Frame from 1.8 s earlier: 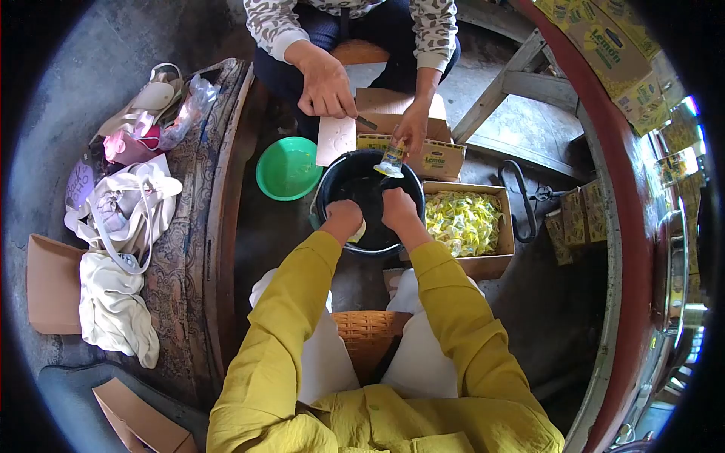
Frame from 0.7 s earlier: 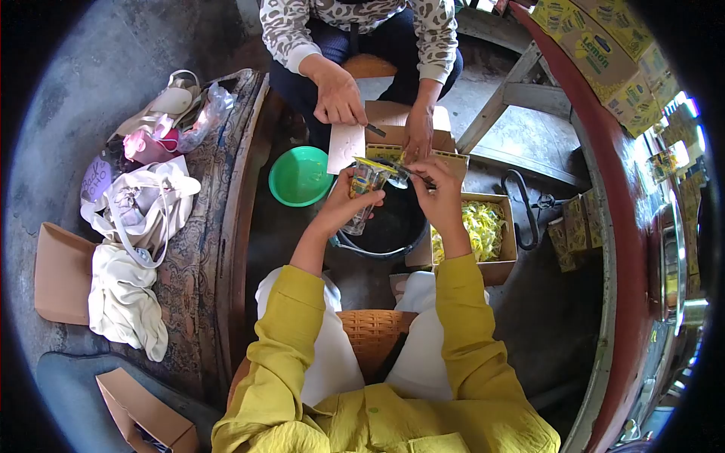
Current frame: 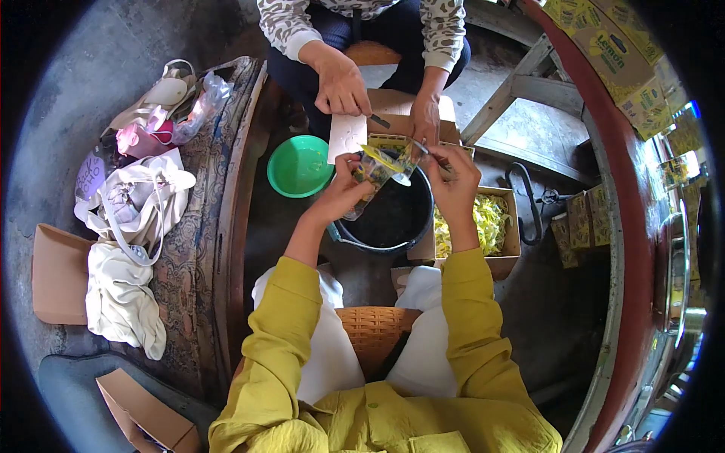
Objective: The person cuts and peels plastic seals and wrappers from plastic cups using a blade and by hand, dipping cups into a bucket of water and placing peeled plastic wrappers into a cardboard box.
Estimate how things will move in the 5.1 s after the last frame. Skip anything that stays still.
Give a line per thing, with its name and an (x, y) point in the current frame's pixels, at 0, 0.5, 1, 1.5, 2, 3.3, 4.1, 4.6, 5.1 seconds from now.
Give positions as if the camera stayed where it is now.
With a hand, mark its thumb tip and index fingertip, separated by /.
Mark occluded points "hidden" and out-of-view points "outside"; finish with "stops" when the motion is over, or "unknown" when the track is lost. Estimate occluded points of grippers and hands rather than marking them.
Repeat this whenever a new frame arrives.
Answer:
clear plastic cup with yellow seal: (372, 179) (364, 213) (381, 209) (372, 181) (364, 182) (346, 185) (345, 213) (358, 224) (356, 232)
thin metal blade: (426, 152) (424, 150) (423, 152) (437, 146) (390, 168) (380, 176) (390, 206) (403, 218) (399, 219)
left hand: (374, 185)/(361, 164) (360, 201)/(359, 203) (372, 216)/(372, 213) (367, 187)/(360, 159) (378, 209)/(357, 169) (356, 209)/(337, 163) (359, 241)/(329, 188) (373, 260)/(350, 195) (371, 274)/(353, 203)
right hand: (432, 160)/(431, 150) (434, 161)/(434, 150) (433, 162)/(432, 151) (443, 159)/(445, 146) (416, 169)/(412, 165) (412, 180)/(406, 150) (439, 232)/(453, 235) (453, 242)/(463, 243) (448, 246)/(460, 245)

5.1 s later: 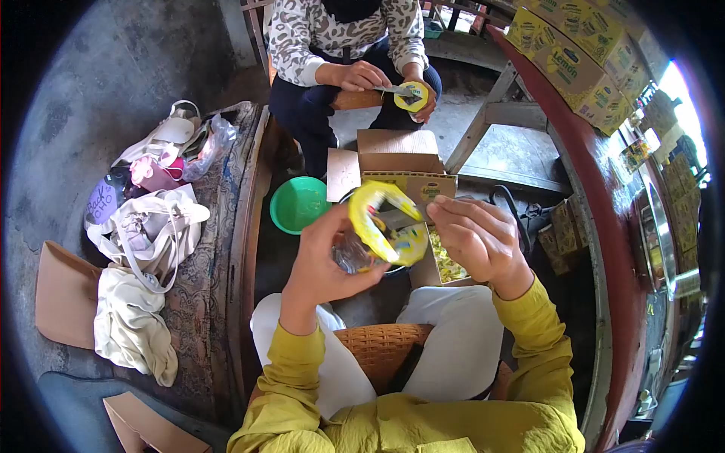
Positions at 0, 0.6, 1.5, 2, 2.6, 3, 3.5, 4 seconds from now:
clear plastic cup with yellow seal: (372, 232) (400, 253) (404, 237) (404, 261) (405, 242) (400, 228) (404, 244) (421, 236)
thin metal blade: (403, 216) (418, 234) (416, 217) (417, 239) (425, 212) (423, 208) (426, 215) (452, 211)
left hand: (385, 265)/(369, 211) (400, 295)/(412, 243) (422, 269)/(417, 225) (400, 309)/(422, 270) (398, 271)/(411, 212) (417, 264)/(404, 205) (416, 282)/(423, 221) (427, 256)/(443, 237)
right hand: (439, 231)/(447, 229) (450, 241)/(456, 236) (447, 229)/(454, 224) (446, 243)/(451, 239) (449, 222)/(452, 214) (448, 218)/(449, 213) (445, 230)/(448, 225) (465, 222)/(468, 219)

